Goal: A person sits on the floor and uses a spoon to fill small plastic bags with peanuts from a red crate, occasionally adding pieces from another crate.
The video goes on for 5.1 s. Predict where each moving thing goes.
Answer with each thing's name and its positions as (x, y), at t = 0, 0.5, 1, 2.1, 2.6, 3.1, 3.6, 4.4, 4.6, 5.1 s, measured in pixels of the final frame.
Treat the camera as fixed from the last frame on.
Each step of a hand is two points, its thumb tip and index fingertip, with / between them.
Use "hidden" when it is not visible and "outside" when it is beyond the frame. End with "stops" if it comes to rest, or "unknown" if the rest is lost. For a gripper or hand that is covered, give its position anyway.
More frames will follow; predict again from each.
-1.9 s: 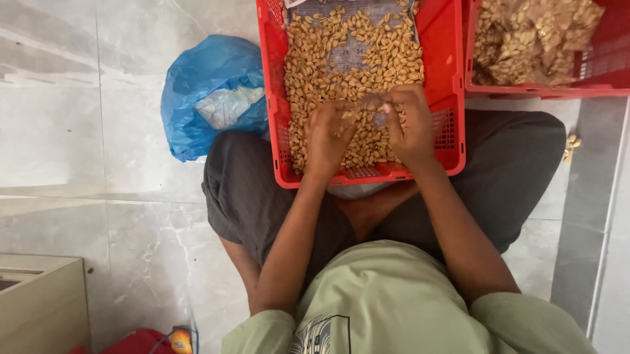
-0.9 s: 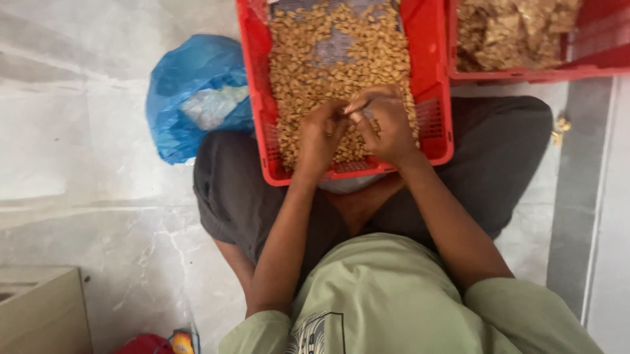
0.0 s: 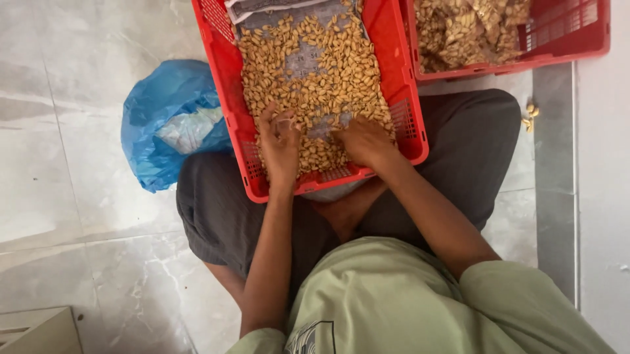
metal spoon: (335, 132) (333, 112) (326, 95) (329, 104) (336, 130) (326, 114) (310, 107) (342, 137) (333, 130) (322, 105)
small clear plastic bag: (283, 126) (289, 126) (290, 126) (297, 128) (279, 127) (285, 128) (292, 129) (308, 136) (305, 137) (278, 129)
left hand: (293, 126)/(274, 103) (302, 123)/(292, 110) (309, 122)/(300, 120) (310, 127)/(302, 116) (295, 120)/(282, 108) (298, 123)/(282, 105) (302, 128)/(293, 110) (313, 141)/(313, 122) (314, 140)/(314, 118) (291, 125)/(279, 109)
right hand: (347, 144)/(341, 141) (347, 115)/(343, 109) (339, 103)/(340, 98) (341, 107)/(333, 104) (354, 150)/(336, 142) (346, 121)/(339, 117) (330, 115)/(319, 109) (318, 135)/(320, 137) (312, 135)/(311, 136) (339, 127)/(332, 119)

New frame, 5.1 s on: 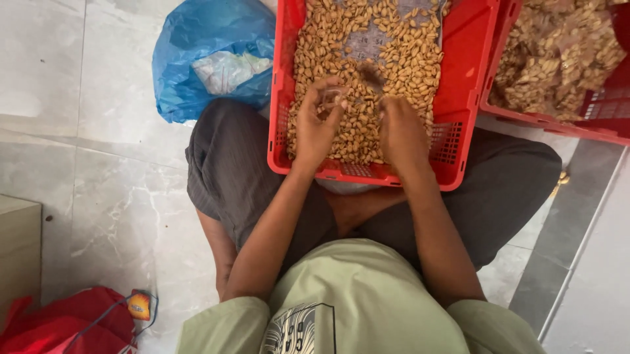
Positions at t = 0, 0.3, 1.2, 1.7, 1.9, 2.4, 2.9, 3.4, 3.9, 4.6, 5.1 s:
metal spoon: (379, 90) (372, 134) (380, 87) (379, 111) (379, 112) (374, 104) stops
small clear plastic bag: (331, 99) (330, 100) (346, 101) (357, 99) (358, 108) (367, 123) (367, 121) (370, 116) (370, 118) stops
left hand: (346, 101)/(341, 79) (342, 98)/(335, 75) (353, 109)/(347, 80) (352, 101)/(357, 75) (361, 100)/(365, 93) (376, 117)/(374, 112) (376, 113)/(374, 110) (380, 125)/(373, 113) (370, 112)/(367, 106) (369, 110)/(367, 110) (369, 109)/(371, 112)
right hand: (389, 120)/(385, 109) (381, 146)/(365, 146) (402, 100)/(389, 91) (395, 116)/(389, 107) (400, 101)/(389, 95) (365, 130)/(362, 125) (373, 116)/(371, 116) (384, 110)/(382, 114) (381, 109)/(382, 110) (380, 113)/(380, 112) (378, 114)/(379, 114)

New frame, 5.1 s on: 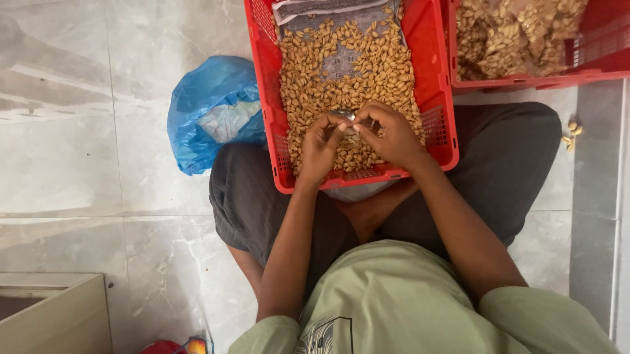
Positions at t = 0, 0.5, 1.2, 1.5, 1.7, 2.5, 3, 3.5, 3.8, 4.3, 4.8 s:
left hand: (346, 123)/(350, 125) (352, 131)/(345, 113) (353, 138)/(345, 114) (346, 133)/(347, 128) (345, 134)/(344, 135) (345, 137)/(343, 131) (354, 130)/(349, 122) (355, 129)/(351, 127) (351, 126)/(350, 131) (350, 130)/(347, 145) (341, 128)/(343, 140)
right hand: (357, 125)/(358, 124) (363, 116)/(362, 118) (350, 135)/(360, 151) (352, 130)/(356, 144) (351, 132)/(355, 150) (370, 108)/(347, 127) (356, 128)/(355, 110) (354, 124)/(356, 127) (358, 123)/(359, 136) (352, 130)/(361, 151) (351, 129)/(359, 152)

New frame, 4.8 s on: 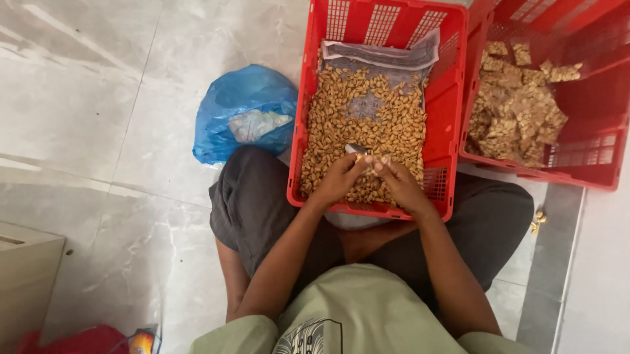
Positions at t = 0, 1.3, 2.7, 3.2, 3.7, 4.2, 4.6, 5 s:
small clear plastic bag: (373, 162) (386, 166) (385, 168) (389, 169) (378, 171) (382, 167) (379, 166) (497, 133)
left hand: (369, 160)/(367, 170) (379, 161)/(381, 169) (381, 164)/(379, 173) (383, 163)/(382, 174) (378, 162)/(373, 175) (380, 165)/(377, 173) (377, 163)/(373, 171) (357, 151)/(365, 157)
right hand: (379, 163)/(378, 185) (382, 165)/(385, 188) (383, 161)/(382, 179) (383, 160)/(383, 182) (385, 157)/(388, 183) (379, 169)/(381, 187) (380, 166)/(385, 189) (461, 151)/(451, 125)

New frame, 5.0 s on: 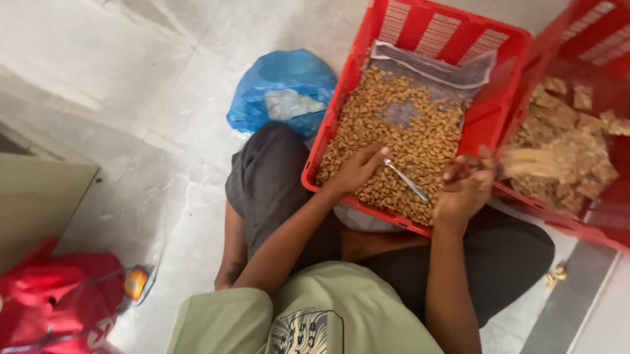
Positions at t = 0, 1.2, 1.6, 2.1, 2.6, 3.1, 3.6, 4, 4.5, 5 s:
small clear plastic bag: hidden (306, 110) (287, 107) (405, 172) (404, 165) (404, 166) (406, 167) (400, 165) (407, 162) (412, 162)
left hand: (384, 151)/(391, 159) (314, 122)/(317, 106) (294, 104)/(285, 89) (396, 163)/(405, 160) (395, 163)/(418, 145) (407, 171)/(404, 163) (407, 165)/(409, 161) (402, 166)/(407, 158) (401, 171)/(409, 161) (402, 178)/(422, 155)
right hand: (488, 172)/(483, 148) (393, 193)/(390, 185) (395, 185)/(392, 177) (416, 171)/(416, 163) (411, 170)/(408, 166) (407, 174)/(408, 170) (409, 175)/(405, 172) (405, 173)/(404, 175) (410, 170)/(414, 170) (414, 167)/(413, 169)

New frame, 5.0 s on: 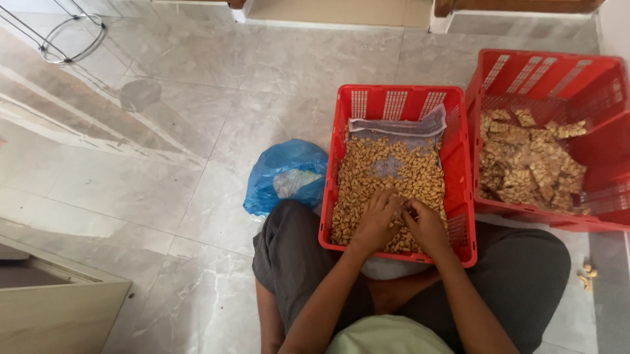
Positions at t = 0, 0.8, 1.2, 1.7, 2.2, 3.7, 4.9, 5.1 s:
metal spoon: (396, 211) (396, 211) (396, 211) hidden hidden hidden (426, 188) (420, 195)
small clear plastic bag: (402, 207) (397, 206) (392, 204) (404, 212) (401, 213) (404, 213) (388, 219) (391, 219)
left hand: (398, 223)/(406, 198) (397, 213)/(398, 186) (380, 200)/(377, 190) (399, 221)/(406, 203) (396, 225)/(398, 205) (397, 222)/(399, 207) (391, 221)/(390, 217) (395, 224)/(394, 214)
right hand: (405, 211)/(405, 213) (405, 211)/(403, 211) (406, 210)/(405, 212) (405, 213)/(405, 221) (404, 215)/(402, 222) (403, 215)/(405, 204) (433, 189)/(439, 191) (418, 190)/(431, 191)

